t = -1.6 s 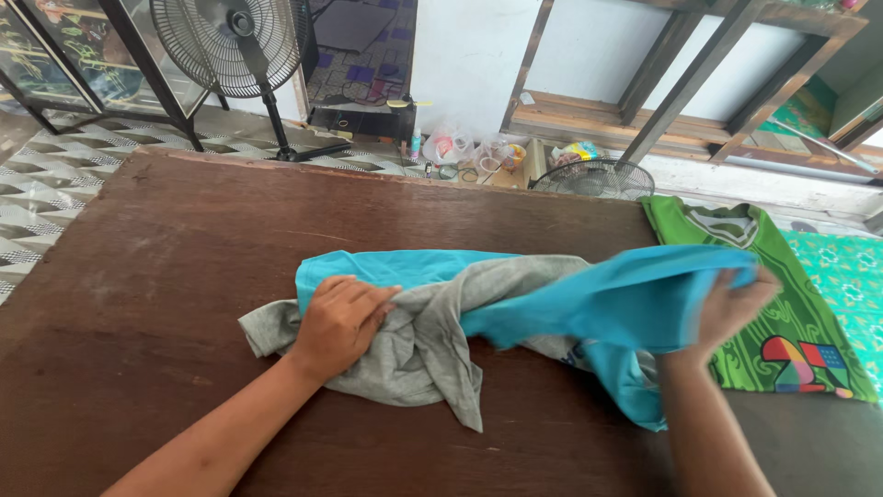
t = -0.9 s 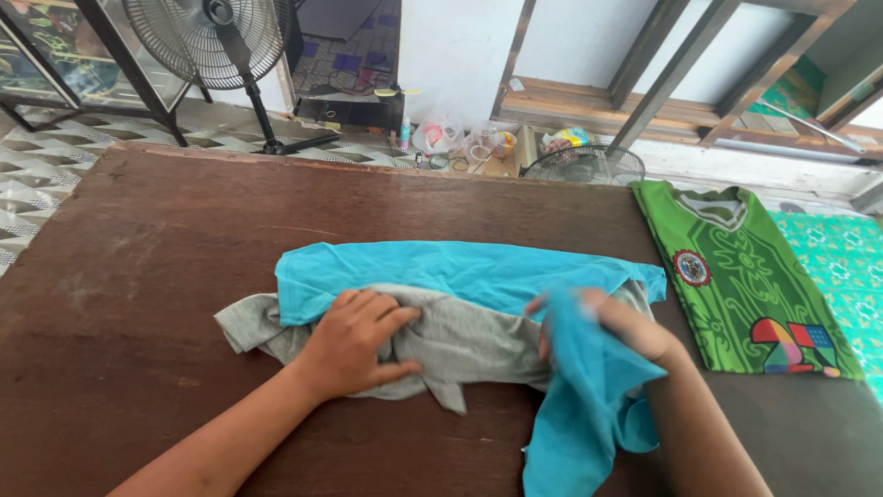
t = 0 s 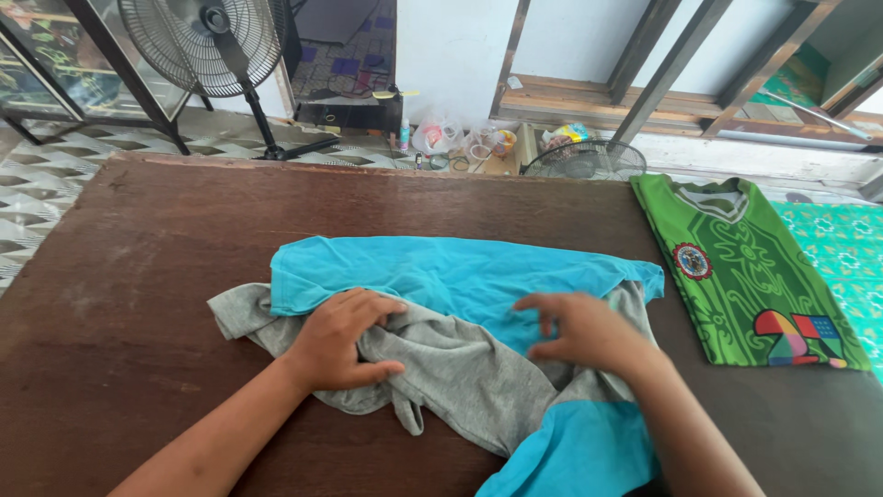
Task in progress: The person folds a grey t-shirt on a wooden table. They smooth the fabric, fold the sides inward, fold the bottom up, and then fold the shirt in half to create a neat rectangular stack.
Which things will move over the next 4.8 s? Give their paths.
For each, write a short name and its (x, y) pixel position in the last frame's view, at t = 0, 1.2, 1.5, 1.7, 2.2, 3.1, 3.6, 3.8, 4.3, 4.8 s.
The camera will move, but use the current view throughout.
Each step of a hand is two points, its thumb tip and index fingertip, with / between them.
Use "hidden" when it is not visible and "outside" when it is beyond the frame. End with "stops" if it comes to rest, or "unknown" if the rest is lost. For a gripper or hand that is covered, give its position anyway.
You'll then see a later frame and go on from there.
grey t-shirt with turquoise sleeves: (455, 342) (428, 360) (440, 374) (465, 362) (468, 288) (445, 359) (431, 367) (435, 357) (437, 352) (443, 361)
left hand: (403, 365)/(399, 311) (389, 415)/(392, 359) (337, 292)/(327, 271) (343, 292)/(325, 260) (329, 158)/(295, 118) (315, 389)/(307, 315) (343, 242)/(320, 230) (346, 221)/(338, 217) (403, 252)/(415, 243) (374, 230)/(376, 223)
right hand: (536, 357)/(517, 308) (452, 326)/(456, 297) (580, 292)/(608, 260) (599, 305)/(619, 281) (666, 203)/(705, 177) (619, 451)/(623, 378) (496, 271)/(515, 236) (498, 257)/(515, 233) (494, 259)/(523, 204) (491, 286)/(473, 267)

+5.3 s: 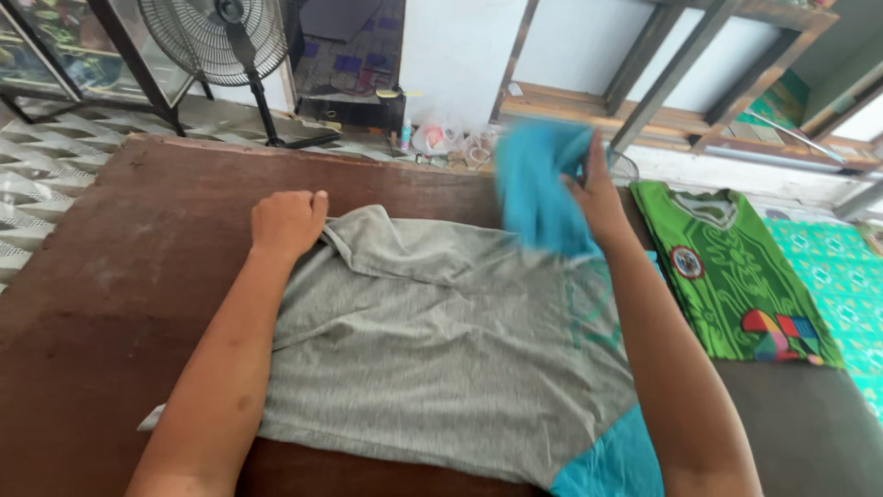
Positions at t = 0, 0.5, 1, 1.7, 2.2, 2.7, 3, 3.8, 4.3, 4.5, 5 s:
grey t-shirt with turquoise sleeves: (441, 345) (445, 344) (445, 341) (448, 357) (442, 350) (449, 341) (444, 346) (442, 349) (447, 347) (436, 343) (421, 341)
left hand: (322, 200)/(309, 217) (299, 210)/(277, 211) (281, 193)/(266, 190) (341, 268)/(316, 235) (369, 211)/(349, 198) (365, 200)/(358, 195) (380, 215)/(361, 203) (422, 248)/(405, 217) (497, 236)/(494, 206) (501, 238)/(490, 211) (498, 243)/(487, 219)
right hand: (566, 177)/(598, 130) (577, 266)/(594, 241) (570, 273)/(592, 239) (569, 311)/(590, 271) (553, 252)/(568, 226) (555, 250)/(568, 222) (538, 262)/(548, 230) (530, 269)/(552, 227) (521, 283)/(538, 230) (527, 273)/(541, 231) (538, 227)/(537, 208)

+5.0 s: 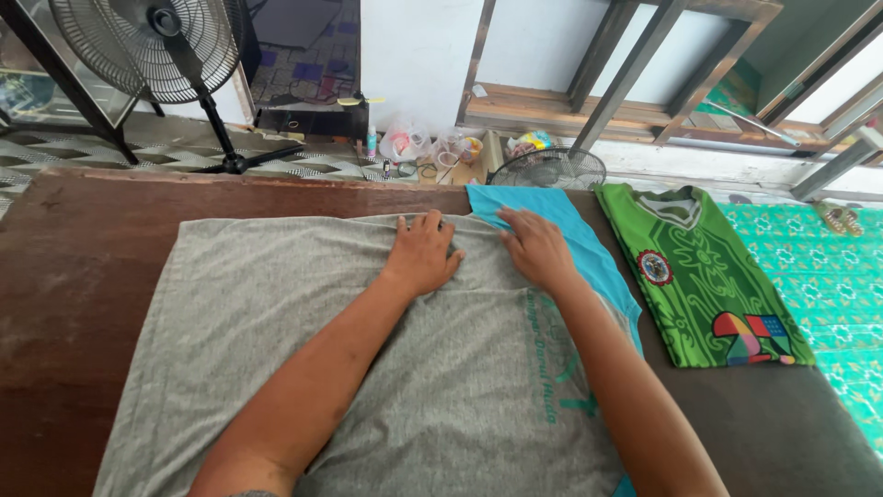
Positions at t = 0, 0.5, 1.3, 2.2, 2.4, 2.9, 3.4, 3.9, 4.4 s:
grey t-shirt with turquoise sleeves: (386, 366) (387, 363) (387, 361) (390, 365) (398, 367) (408, 367) (406, 370) (404, 361) (389, 354)
left hand: (462, 255)/(448, 229) (470, 260)/(450, 215) (477, 272)/(450, 213) (476, 278)/(451, 219) (456, 273)/(448, 226) (354, 277)/(337, 230) (260, 226)/(257, 218) (233, 217)/(246, 216) (199, 201)/(201, 199)
right hand: (503, 234)/(501, 214) (495, 225)/(498, 197) (541, 211)/(554, 187) (537, 271)/(553, 234) (535, 274)/(554, 234) (535, 273)/(554, 234) (532, 251)/(558, 239) (447, 210)/(446, 204) (440, 203)/(440, 199)

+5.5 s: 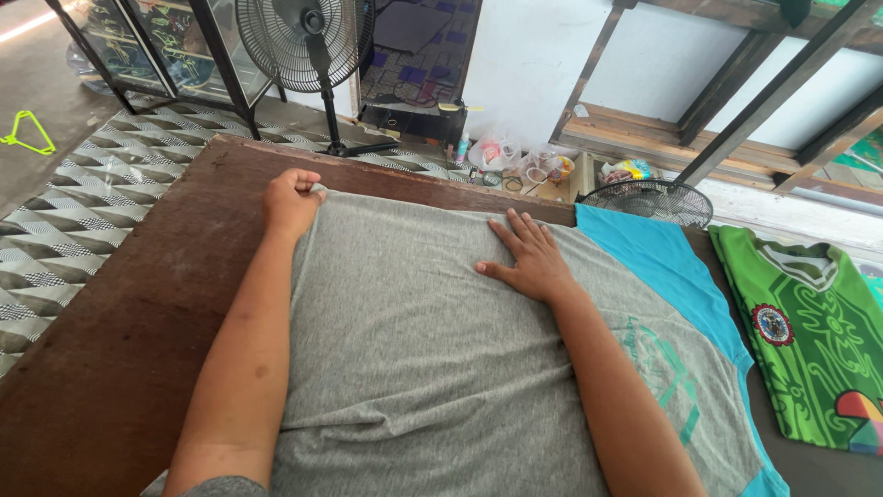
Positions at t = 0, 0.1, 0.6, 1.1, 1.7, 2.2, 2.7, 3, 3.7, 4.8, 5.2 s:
grey t-shirt with turquoise sleeves: (469, 356) (465, 358) (462, 356) (457, 354) (461, 360) (471, 369) (471, 374) (462, 370) (466, 369) (475, 375) (487, 375)
left hand: (321, 195)/(315, 180) (319, 193)/(316, 179) (443, 251)/(436, 227) (394, 247)/(387, 209) (397, 254)/(386, 215) (405, 260)/(391, 221) (603, 302)/(599, 267) (601, 308)/(598, 264) (610, 323)/(603, 263) (597, 311)/(599, 275) (515, 294)/(505, 260)
right hand: (479, 269)/(494, 222) (480, 267)/(495, 221) (481, 263)/(496, 220) (483, 263)/(496, 218) (487, 298)/(499, 249) (640, 319)/(654, 288) (618, 342)/(654, 292) (617, 351)/(652, 295) (665, 427)/(690, 361) outside/(693, 444) outside/(695, 437)

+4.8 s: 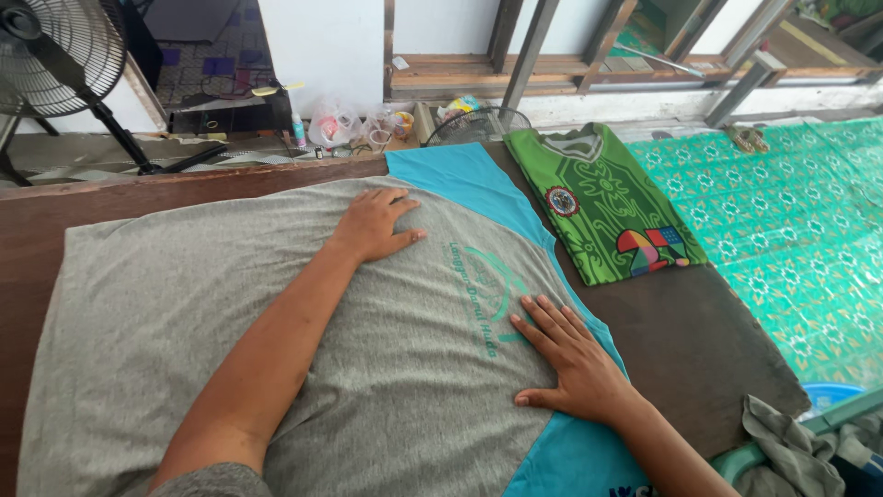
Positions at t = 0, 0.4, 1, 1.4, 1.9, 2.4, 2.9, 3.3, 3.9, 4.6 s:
grey t-shirt with turquoise sleeves: (317, 338) (328, 334) (330, 326) (292, 328) (276, 360) (278, 355) (286, 346) (312, 324) (308, 332) (325, 320)
left hand: (421, 236)/(416, 203) (337, 248)/(320, 219) (201, 251)/(172, 217) (113, 320)/(110, 288) (101, 359)/(91, 297) (107, 365)/(90, 300) (78, 302)/(77, 298) (167, 225)/(130, 198) (159, 221)/(114, 194) (185, 236)/(149, 201)
right hand: (514, 404)/(512, 314) (510, 384)/(511, 308) (466, 231)/(482, 195) (340, 345)/(319, 307) outside outside (196, 475)/(155, 432) (232, 289)/(231, 238) (231, 287)/(235, 239) (361, 224)/(367, 185)

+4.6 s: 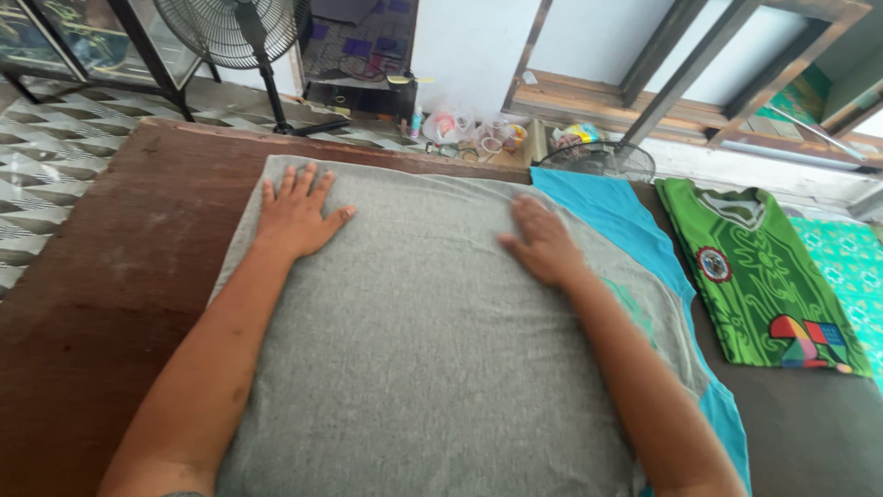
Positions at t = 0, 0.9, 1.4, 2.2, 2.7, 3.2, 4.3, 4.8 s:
grey t-shirt with turquoise sleeves: (448, 320) (447, 323) (444, 328) (450, 333) (451, 334) (467, 347) stops
left hand: (352, 210)/(327, 170) (375, 229)/(362, 187) (374, 236)/(375, 198) (390, 249)/(385, 205) (385, 249)/(384, 204) (596, 402)/(606, 346) (465, 461)/(467, 382) (356, 491)/(361, 419)
right hand: (505, 238)/(517, 202) (528, 266)/(538, 226) (557, 309)/(571, 263) (590, 397)/(599, 333) (653, 405)/(669, 346) (658, 409)/(678, 351) (558, 450)/(578, 373) (695, 485)/(708, 418)

